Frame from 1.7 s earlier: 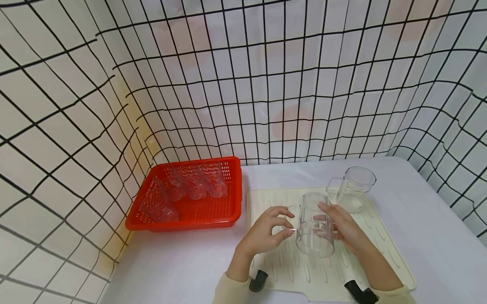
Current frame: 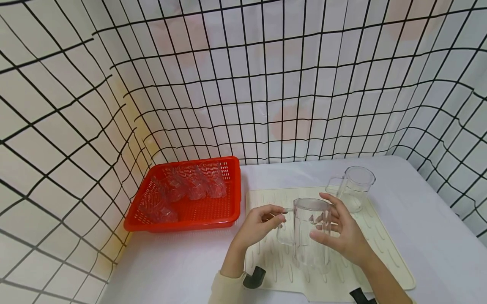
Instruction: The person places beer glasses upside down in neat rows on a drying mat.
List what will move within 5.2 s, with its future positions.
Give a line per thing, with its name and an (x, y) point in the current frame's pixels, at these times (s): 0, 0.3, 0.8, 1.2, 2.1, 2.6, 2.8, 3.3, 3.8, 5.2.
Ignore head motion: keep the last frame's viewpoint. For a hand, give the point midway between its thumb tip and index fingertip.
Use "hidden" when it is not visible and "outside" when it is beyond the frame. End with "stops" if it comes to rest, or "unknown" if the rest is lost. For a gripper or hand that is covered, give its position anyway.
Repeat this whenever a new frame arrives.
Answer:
clear beer mug with handle: (311, 231) (311, 229) (312, 222) (315, 215) (318, 200) (317, 196) (316, 194) (315, 193) (314, 192) (312, 191)
left hand: (288, 215) (288, 213) (290, 207) (295, 201) (299, 188) (298, 184) (299, 183) (299, 183) (298, 182) (285, 187)
right hand: (320, 212) (319, 213) (321, 209) (325, 204) (327, 190) (325, 187) (325, 186) (325, 187) (324, 186) (331, 196)

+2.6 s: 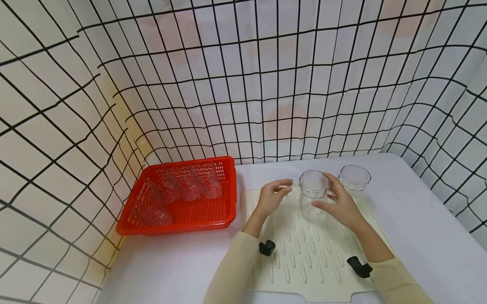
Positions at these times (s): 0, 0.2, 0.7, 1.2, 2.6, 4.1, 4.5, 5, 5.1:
left hand: (294, 184) (295, 183) (295, 182) (294, 181) (281, 187) (215, 220) (162, 217) stops
right hand: (321, 187) (321, 186) (321, 186) (320, 185) (327, 195) (363, 233) (359, 246) stops

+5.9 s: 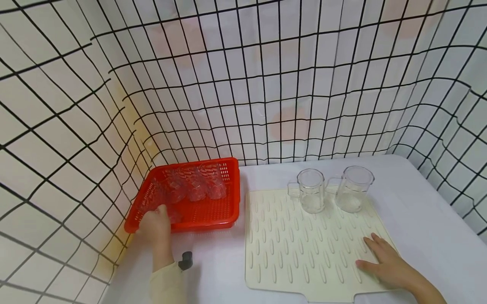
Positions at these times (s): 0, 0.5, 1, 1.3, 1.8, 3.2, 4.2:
clear beer mug with handle: (161, 207) (157, 203) (158, 201) (159, 200) (161, 197) (202, 187) (232, 185)
left hand: (165, 213) (159, 208) (158, 204) (157, 203) (158, 201) (193, 196) (217, 194)

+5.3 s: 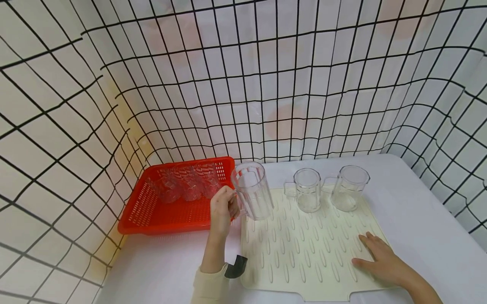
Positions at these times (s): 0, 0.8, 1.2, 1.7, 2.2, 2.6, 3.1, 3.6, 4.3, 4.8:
clear beer mug with handle: (253, 192) (267, 195) (274, 198) (277, 200) (279, 201) (282, 203) (284, 203) (289, 203) (302, 215) (307, 223)
left hand: (234, 198) (248, 198) (255, 199) (257, 201) (258, 202) (261, 204) (263, 206) (274, 211) (284, 225) (289, 236)
right hand: (358, 246) (357, 240) (343, 229) (322, 221) (305, 225) (299, 228) (300, 225) (312, 211) (322, 197) (316, 198)

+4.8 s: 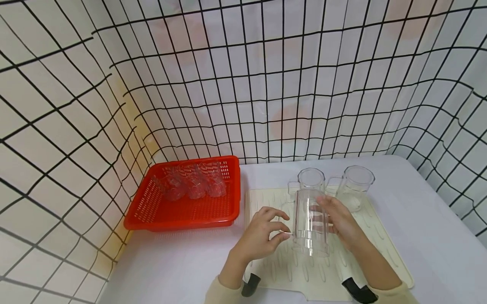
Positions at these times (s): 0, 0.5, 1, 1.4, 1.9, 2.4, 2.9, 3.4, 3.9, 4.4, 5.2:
clear beer mug with handle: (310, 222) (311, 226) (310, 228) (308, 228) (308, 230) (305, 230) (301, 226) (296, 217) (289, 207) (283, 200) (277, 194)
left hand: (292, 234) (293, 236) (281, 206) (281, 205) (281, 213) (282, 214) (279, 212) (275, 203) (269, 195) (265, 187) (261, 183)
right hand: (320, 198) (318, 202) (317, 203) (316, 203) (314, 204) (312, 206) (308, 207) (302, 203) (293, 196) (288, 190) (281, 189)

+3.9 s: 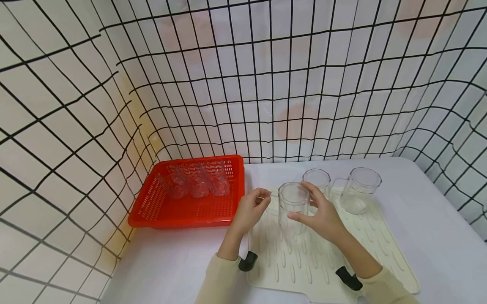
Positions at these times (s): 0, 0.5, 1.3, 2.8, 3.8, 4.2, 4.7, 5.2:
clear beer mug with handle: (294, 209) (288, 201) (281, 195) (277, 192) stops
left hand: (274, 196) (270, 187) (266, 183) (267, 181) (251, 190) (243, 188) (236, 185) (229, 183)
right hand: (299, 198) (293, 190) (286, 190) (285, 185) (299, 201) (307, 209) (325, 216) (349, 222)

